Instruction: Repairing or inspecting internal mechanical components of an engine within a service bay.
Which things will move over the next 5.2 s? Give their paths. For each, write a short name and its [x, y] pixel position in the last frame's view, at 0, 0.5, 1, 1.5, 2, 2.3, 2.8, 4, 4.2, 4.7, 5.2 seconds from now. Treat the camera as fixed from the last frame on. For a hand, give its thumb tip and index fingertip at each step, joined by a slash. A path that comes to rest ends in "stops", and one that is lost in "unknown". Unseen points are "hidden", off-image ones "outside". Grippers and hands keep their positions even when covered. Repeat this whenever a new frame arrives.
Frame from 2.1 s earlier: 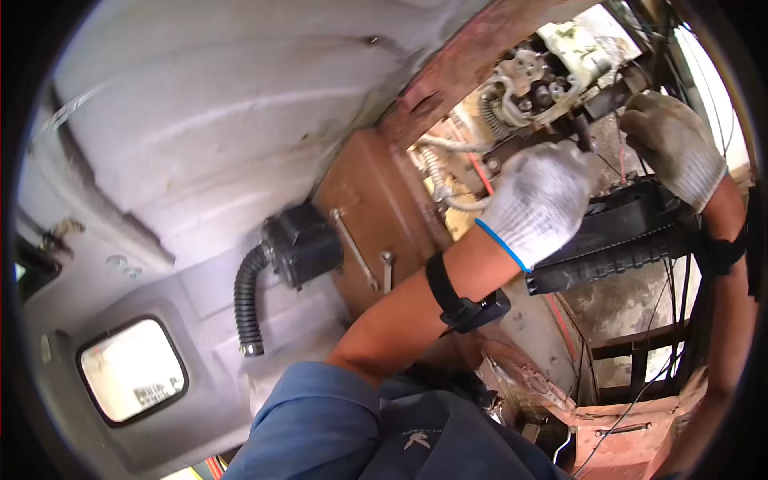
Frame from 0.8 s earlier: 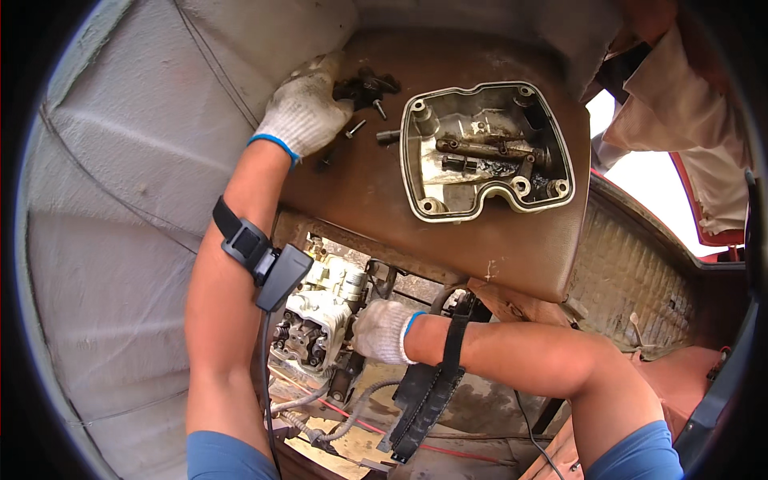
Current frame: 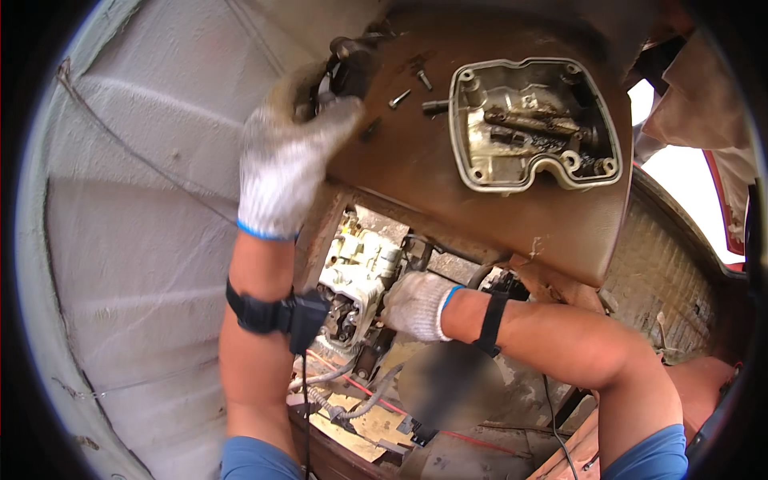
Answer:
metal rocker arm assembly: [344, 72] [350, 335] [356, 340] [369, 334] [385, 345] [390, 342] [369, 326] [348, 320] [351, 321] [364, 320] [356, 320]
left hand: [348, 102]/[325, 72] [359, 357]/[320, 310] [361, 356]/[317, 312] [360, 359]/[353, 321] [366, 337]/[380, 324] [375, 342]/[383, 329] [364, 332]/[370, 321] [343, 330]/[348, 318] [345, 331]/[350, 320] [358, 337]/[360, 318] [358, 336]/[358, 317]
right hand: [415, 319]/[408, 316] [358, 267]/[359, 277] [367, 330]/[362, 318] [376, 313]/[380, 308] [395, 321]/[387, 318] [391, 307]/[385, 304] [379, 289]/[386, 284] [403, 350]/[391, 339] [404, 357]/[390, 347] [384, 357]/[420, 333] [378, 356]/[408, 358]

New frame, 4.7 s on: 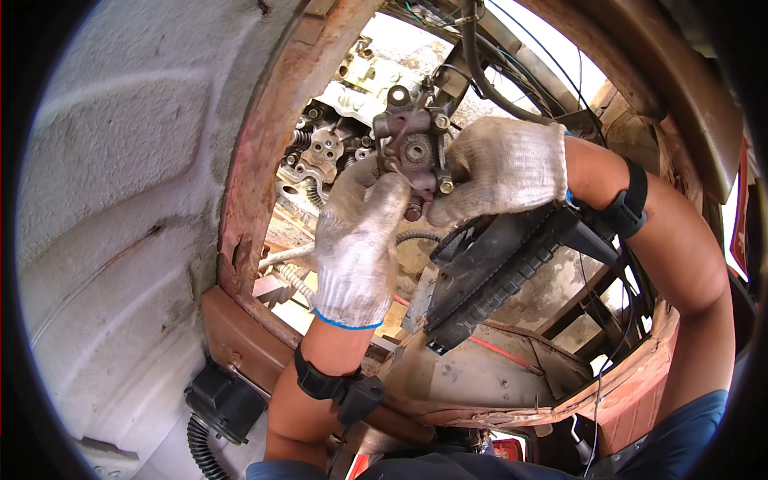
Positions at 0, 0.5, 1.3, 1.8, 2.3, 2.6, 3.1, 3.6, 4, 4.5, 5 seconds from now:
metal rocker arm assembly: [414, 150] [407, 145] [430, 200] [401, 184] [385, 178] [382, 176] [336, 181] [314, 161] [317, 155] stops
left hand: [395, 182]/[390, 153] [398, 178]/[392, 149] [409, 187]/[415, 169] [373, 191]/[356, 177] [382, 189]/[368, 162] [370, 187]/[372, 163] [302, 185]/[302, 172] [273, 164]/[276, 157] [280, 156]/[281, 151] [286, 152]/[286, 145] [284, 154]/[285, 144]
right hand: [435, 222]/[481, 190] [432, 220]/[470, 228] [440, 180]/[431, 171] [432, 186]/[432, 171] [428, 198]/[439, 179] [424, 197]/[424, 175] [450, 205]/[434, 178] [472, 218]/[455, 198] [474, 216]/[464, 198] stops

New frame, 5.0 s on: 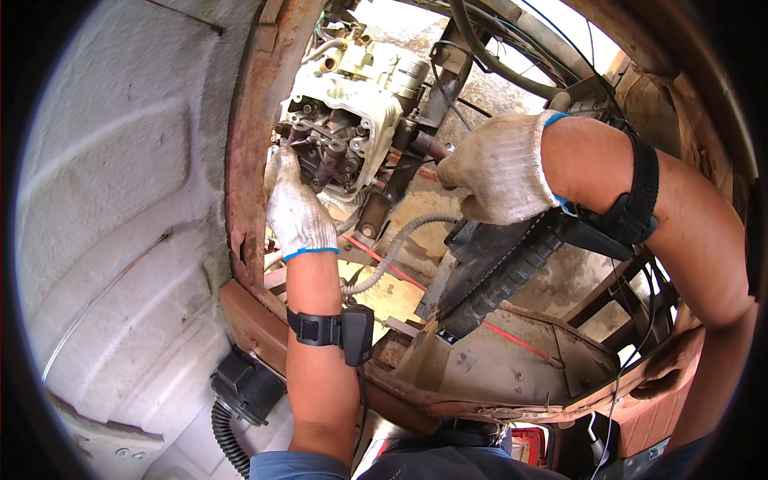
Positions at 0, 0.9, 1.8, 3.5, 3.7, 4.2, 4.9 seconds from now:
left hand: [283, 151]/[286, 141] [286, 152]/[288, 142] [294, 143]/[297, 136] [301, 143]/[301, 143] [315, 151]/[269, 139] [350, 154]/[294, 134] [345, 142]/[299, 129]
right hand: [476, 203]/[465, 181] [479, 204]/[465, 179] [481, 208]/[476, 187] [481, 212]/[474, 188] [480, 210]/[473, 190] [484, 208]/[471, 188] [484, 207]/[480, 186]

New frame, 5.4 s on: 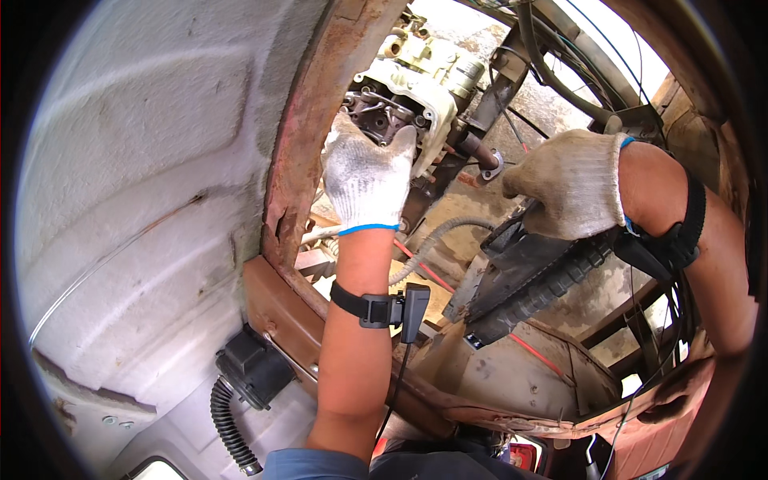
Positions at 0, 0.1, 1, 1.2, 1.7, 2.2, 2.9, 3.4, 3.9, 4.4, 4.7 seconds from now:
left hand: [404, 136]/[354, 111] [407, 133]/[356, 113] [391, 136]/[341, 117] [392, 136]/[349, 116] [394, 140]/[351, 114] [397, 138]/[352, 112] [398, 136]/[354, 109] [401, 128]/[360, 102] [396, 128]/[356, 102] [401, 132]/[367, 106] [398, 134]/[375, 108]
right hand: [540, 217]/[533, 195] [541, 218]/[534, 195] [547, 223]/[537, 210] [550, 225]/[538, 213] [532, 217]/[520, 204] [545, 216]/[541, 203] [546, 205]/[529, 189] [499, 138]/[481, 124] [428, 117]/[407, 85] [423, 112]/[421, 64] [423, 111]/[422, 69]

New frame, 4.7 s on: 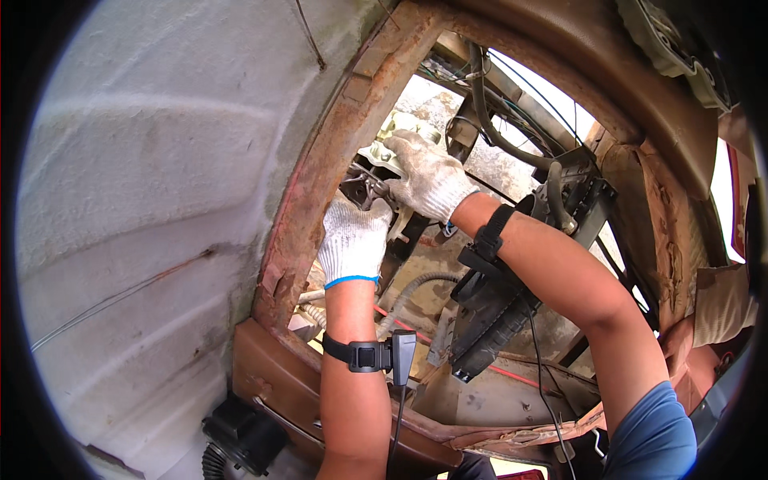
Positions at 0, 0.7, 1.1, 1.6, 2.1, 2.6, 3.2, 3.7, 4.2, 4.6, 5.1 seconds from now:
left hand: [379, 201]/[356, 178] [369, 199]/[341, 171] [373, 203]/[345, 172] [375, 203]/[354, 192] [355, 194]/[332, 171] [374, 206]/[342, 176] [374, 195]/[340, 172] [373, 195]/[340, 171] [372, 191]/[348, 171] [371, 189]/[345, 167] [379, 195]/[348, 183]
right hand: [394, 180]/[393, 142] [391, 181]/[399, 158] [398, 187]/[401, 156] [402, 162]/[393, 146] [408, 156]/[395, 146] [408, 160]/[398, 149] [404, 160]/[400, 145] [407, 160]/[401, 145] [408, 160]/[401, 144] [431, 171]/[427, 151] [613, 36]/[601, 25]

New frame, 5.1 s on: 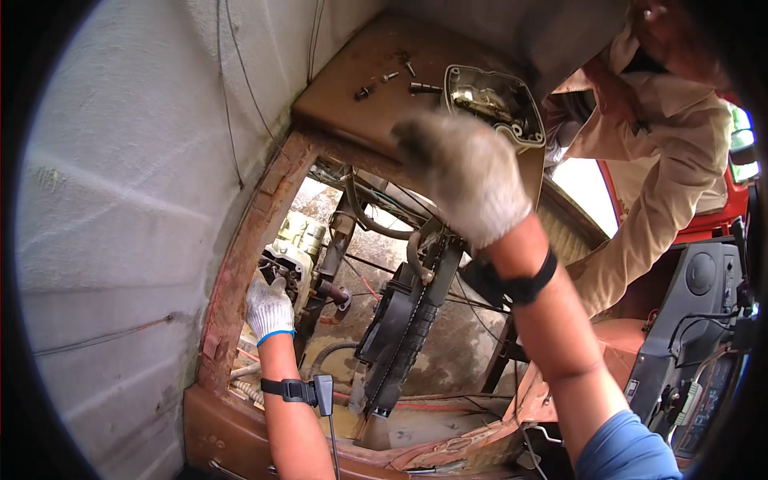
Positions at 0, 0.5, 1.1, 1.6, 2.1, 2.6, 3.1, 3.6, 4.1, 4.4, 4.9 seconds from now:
dark metal bolt: [364, 92] [320, 199] [294, 288] hidden hidden hidden hidden hidden hidden hidden hidden
left hand: [283, 280]/[258, 272] [284, 276]/[253, 259] stops
right hand: [415, 148]/[410, 142] [367, 85]/[361, 81] [305, 283]/[302, 272] [309, 285]/[297, 276] [298, 291]/[296, 282] [296, 292]/[293, 280] [293, 289]/[302, 281] [295, 288]/[305, 281] [297, 290]/[306, 283] [300, 291]/[308, 287] [297, 290]/[301, 279]

